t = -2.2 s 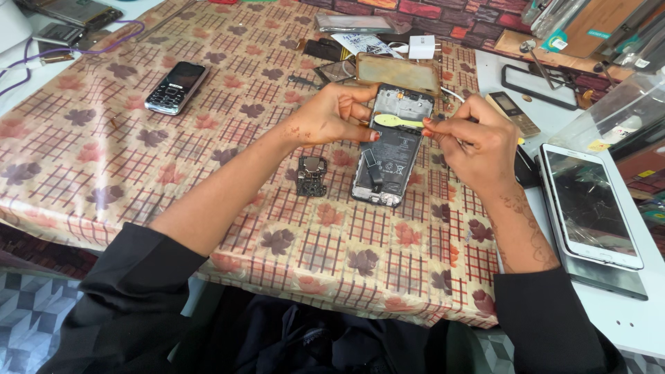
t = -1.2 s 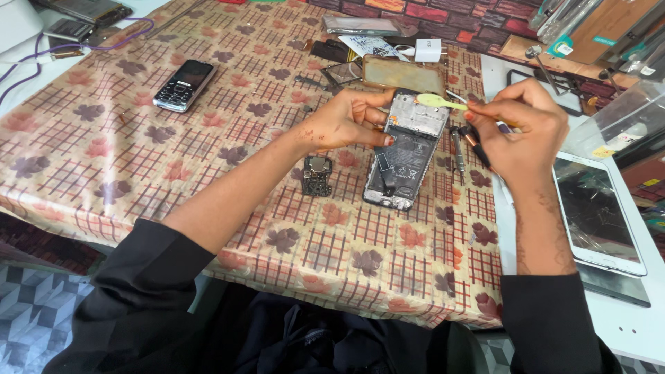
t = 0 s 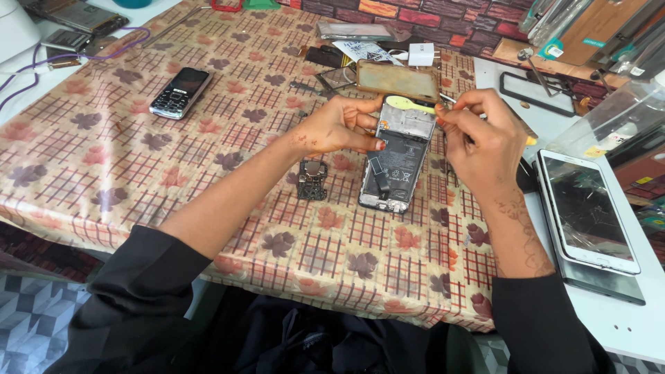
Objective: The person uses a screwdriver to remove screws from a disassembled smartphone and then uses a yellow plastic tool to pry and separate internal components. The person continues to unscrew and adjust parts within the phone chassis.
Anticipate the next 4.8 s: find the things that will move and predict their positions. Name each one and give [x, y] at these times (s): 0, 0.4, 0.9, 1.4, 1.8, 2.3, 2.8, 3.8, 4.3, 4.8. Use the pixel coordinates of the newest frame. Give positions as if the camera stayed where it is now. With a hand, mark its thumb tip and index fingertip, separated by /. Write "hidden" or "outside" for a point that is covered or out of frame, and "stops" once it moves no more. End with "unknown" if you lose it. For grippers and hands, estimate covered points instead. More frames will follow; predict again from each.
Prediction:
opened smartphone chassis: [398, 156] [398, 157] [399, 156] [398, 156] [398, 156] [397, 157] [398, 156] [393, 156] [385, 164] [382, 174]
yellow toothbrush: hidden hidden [435, 110] [450, 131] [434, 126] [466, 136] [442, 121] [416, 119] [438, 145] [478, 130]
left hand: [377, 147]/[400, 103] [378, 147]/[401, 109] [377, 146]/[400, 102] [376, 145]/[398, 103] [375, 145]/[398, 104] [374, 143]/[396, 106] [376, 143]/[396, 109] [373, 147]/[391, 108] [367, 152]/[368, 126] [310, 191]/[334, 157]
right hand: [442, 116]/[441, 114] [446, 115]/[441, 113] [447, 117]/[446, 113] [464, 130]/[463, 124] [453, 127]/[451, 125] [475, 136]/[472, 129] [465, 118]/[458, 119] [457, 118]/[450, 110] [458, 146]/[453, 137] [488, 137]/[489, 119]

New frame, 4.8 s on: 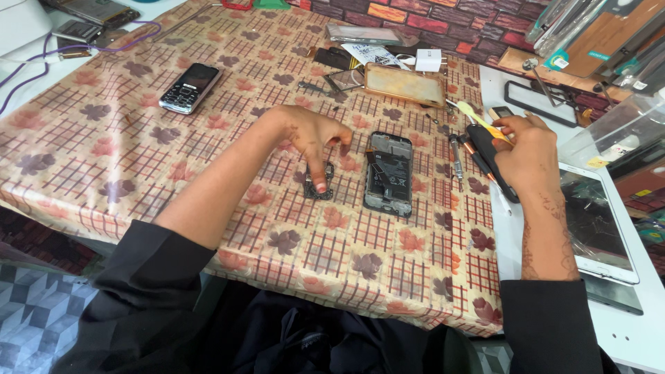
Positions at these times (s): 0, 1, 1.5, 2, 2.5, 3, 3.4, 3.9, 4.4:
yellow toothbrush: [497, 133] [500, 174] stops
phone circuit board: [318, 182] [389, 134] [390, 136] [388, 139] [386, 144] [385, 146] [387, 152] stops
silver precision screwdriver: [456, 158] [456, 158] [456, 158] [456, 158] [456, 158] [456, 158] [456, 158] [448, 148] [436, 139]
left hand: [317, 189]/[340, 157] [372, 133]/[381, 114] [376, 133]/[382, 120] [376, 134]/[380, 125] [369, 135]/[373, 130] [360, 149]/[378, 145] [368, 134]/[384, 124] [378, 159]/[388, 154] [378, 159]/[395, 152]
right hand: [495, 141]/[496, 123] [430, 155]/[439, 134] [413, 136]/[414, 122] [418, 137]/[412, 129] [419, 143]/[413, 135] [429, 154]/[412, 136] [453, 142]/[461, 125] [447, 151]/[448, 147] [434, 143]/[432, 136]

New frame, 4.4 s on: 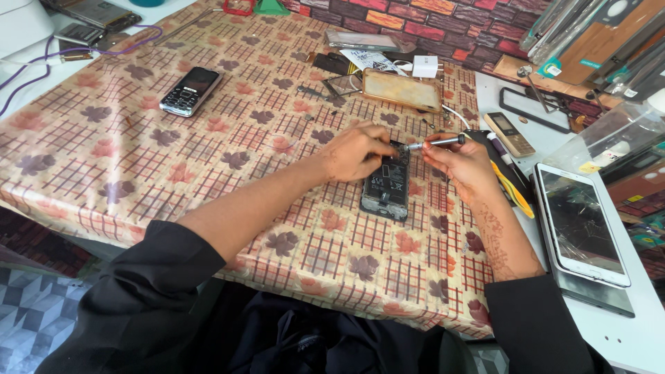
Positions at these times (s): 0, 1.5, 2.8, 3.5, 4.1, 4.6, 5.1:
opened smartphone chassis: [387, 182] [382, 194] [376, 197] [376, 197] [376, 197] [376, 197] [381, 194]
silver precision screwdriver: [433, 143] [393, 152] [436, 131] [368, 158] [369, 157] [412, 142] [416, 145]
left hand: [377, 162]/[393, 156] [334, 120]/[338, 116] [335, 147]/[338, 139] [332, 149]/[336, 140] [333, 150]/[335, 139] [338, 143]/[347, 136] [369, 199]/[369, 145]
right hand: [431, 147]/[429, 140] [393, 165]/[390, 150] [423, 131]/[461, 116] [371, 163]/[382, 155] [371, 162]/[383, 155] [416, 139]/[430, 128] [423, 140]/[436, 128]

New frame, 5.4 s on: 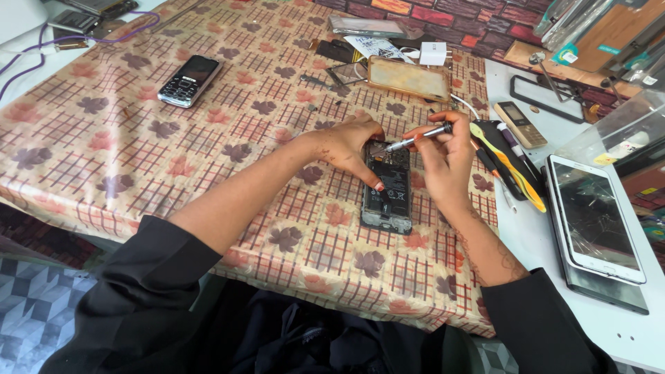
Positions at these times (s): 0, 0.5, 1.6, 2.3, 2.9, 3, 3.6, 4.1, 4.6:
left hand: [374, 192]/[377, 141] [374, 191]/[378, 141] [375, 193]/[378, 140] [358, 182]/[374, 147] [364, 163]/[372, 151] [364, 162]/[373, 151] [366, 158]/[374, 149] stops

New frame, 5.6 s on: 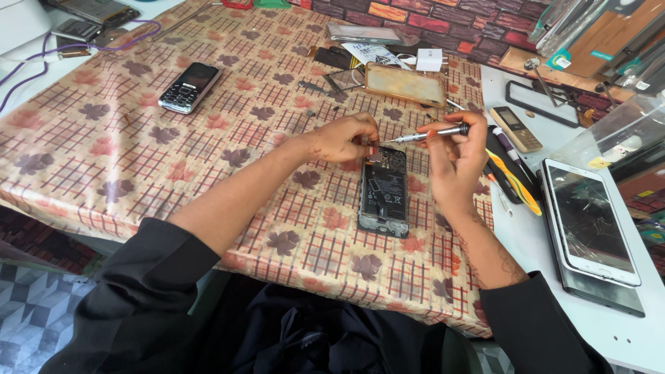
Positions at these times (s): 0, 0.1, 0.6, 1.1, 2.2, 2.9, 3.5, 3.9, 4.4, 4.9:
left hand: [369, 154]/[371, 149] [368, 149]/[369, 144] [378, 138]/[368, 143] [372, 138]/[375, 130] [369, 124]/[380, 122] [367, 137]/[378, 118] [371, 137]/[377, 131] [377, 135]/[377, 131] [378, 122]/[380, 127] [378, 122]/[380, 127]

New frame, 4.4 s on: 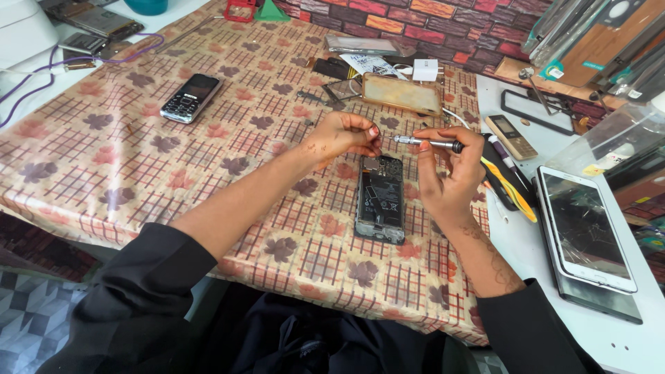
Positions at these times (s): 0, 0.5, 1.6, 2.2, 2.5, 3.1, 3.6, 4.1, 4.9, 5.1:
opened smartphone chassis: [380, 197] [380, 197] [380, 197] [380, 197] [380, 197] [383, 197] [383, 197] [383, 198] [396, 195] [396, 196]
phone circuit board: [380, 166] [380, 166] [380, 166] [380, 166] [380, 166] [380, 166] [380, 166] [380, 166] [401, 158] [400, 158]
silver precision screwdriver: [425, 141] [424, 142] [424, 141] [424, 140] [424, 142] [435, 133] [433, 138] [442, 135] [462, 131] [456, 128]
left hand: [375, 131]/[377, 136] [374, 132]/[377, 136] [374, 132]/[376, 138] [373, 133]/[377, 137] [370, 132]/[374, 136] [367, 202]/[367, 153] [367, 202]/[363, 156] [354, 215]/[363, 157] [376, 199]/[395, 139] [381, 195]/[392, 132]
right hand: [426, 142]/[444, 131] [425, 142]/[442, 131] [425, 142]/[441, 131] [424, 140]/[440, 129] [425, 141]/[441, 131] [435, 132]/[466, 118] [432, 138]/[467, 120] [441, 133]/[477, 120] [464, 132]/[506, 122] [454, 132]/[494, 121]

